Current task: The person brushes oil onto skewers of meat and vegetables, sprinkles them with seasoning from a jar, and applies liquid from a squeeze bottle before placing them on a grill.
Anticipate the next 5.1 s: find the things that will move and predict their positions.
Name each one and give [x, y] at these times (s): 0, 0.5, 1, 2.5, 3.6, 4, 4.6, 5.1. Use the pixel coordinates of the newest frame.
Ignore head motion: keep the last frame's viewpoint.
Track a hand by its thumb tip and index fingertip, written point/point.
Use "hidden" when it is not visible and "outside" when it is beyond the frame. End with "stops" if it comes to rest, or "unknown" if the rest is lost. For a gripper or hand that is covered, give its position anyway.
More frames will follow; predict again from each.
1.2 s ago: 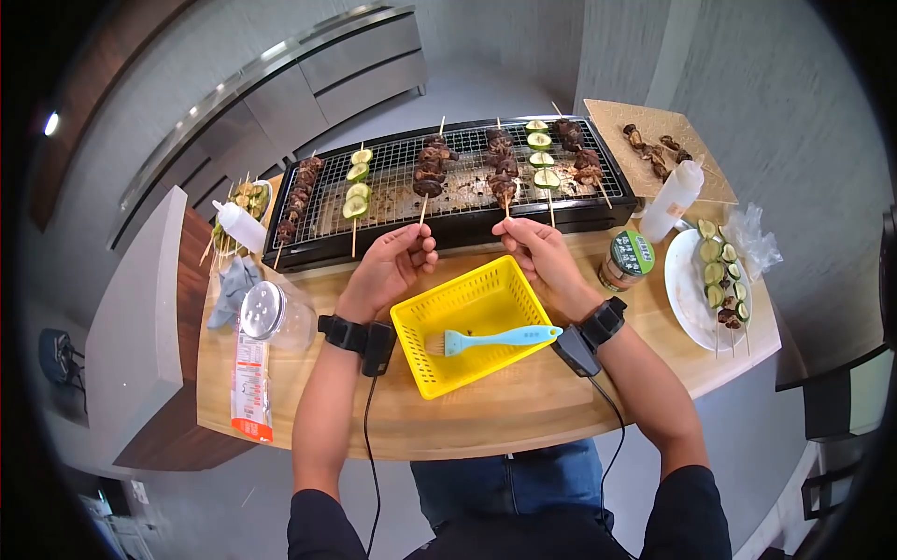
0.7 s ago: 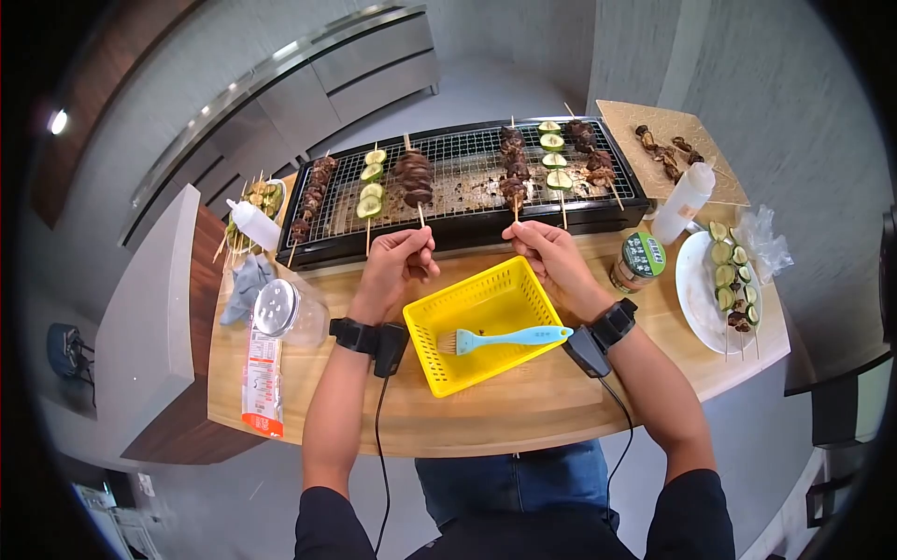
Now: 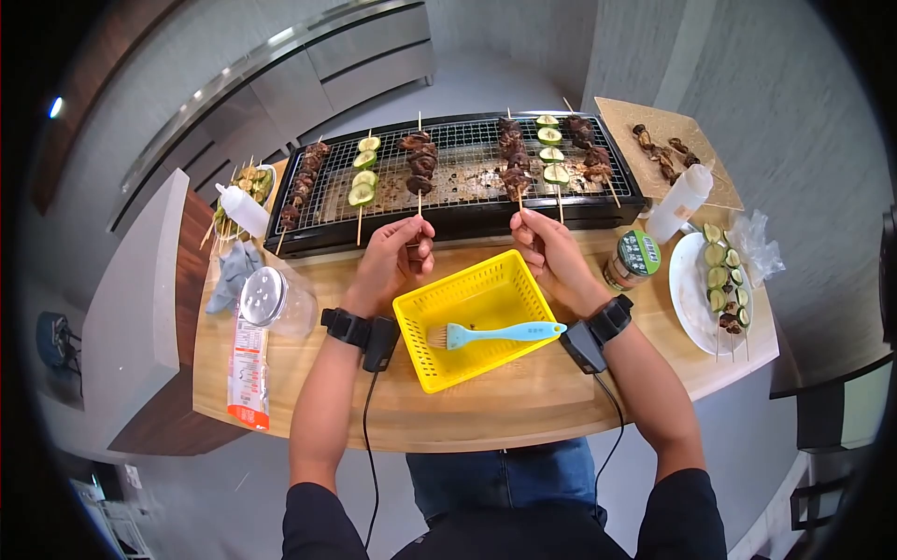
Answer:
meat skewer: [421, 164] [423, 164] [427, 161] [408, 167] [415, 163] [401, 169] [409, 165] [415, 166]
meat skewer: [514, 158] [498, 160] [478, 167] [523, 161] [524, 161] [523, 160] [514, 159] [527, 161]
right hand: [528, 212]/[515, 227] [511, 219]/[510, 242] [520, 215]/[501, 230] [529, 213]/[511, 223] stops

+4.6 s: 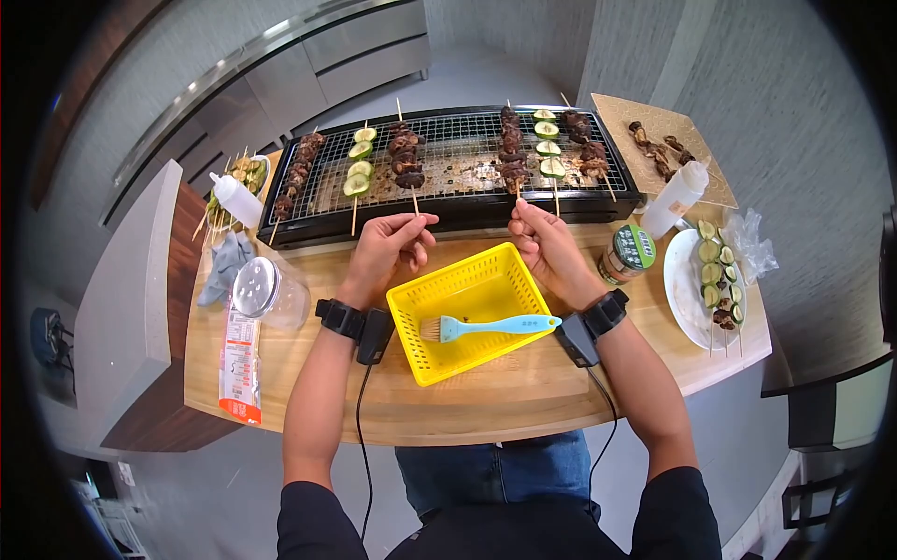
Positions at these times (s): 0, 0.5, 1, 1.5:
right hand: [525, 200]/[516, 216] [525, 204]/[510, 209] [531, 205]/[507, 196] [512, 207]/[492, 206]

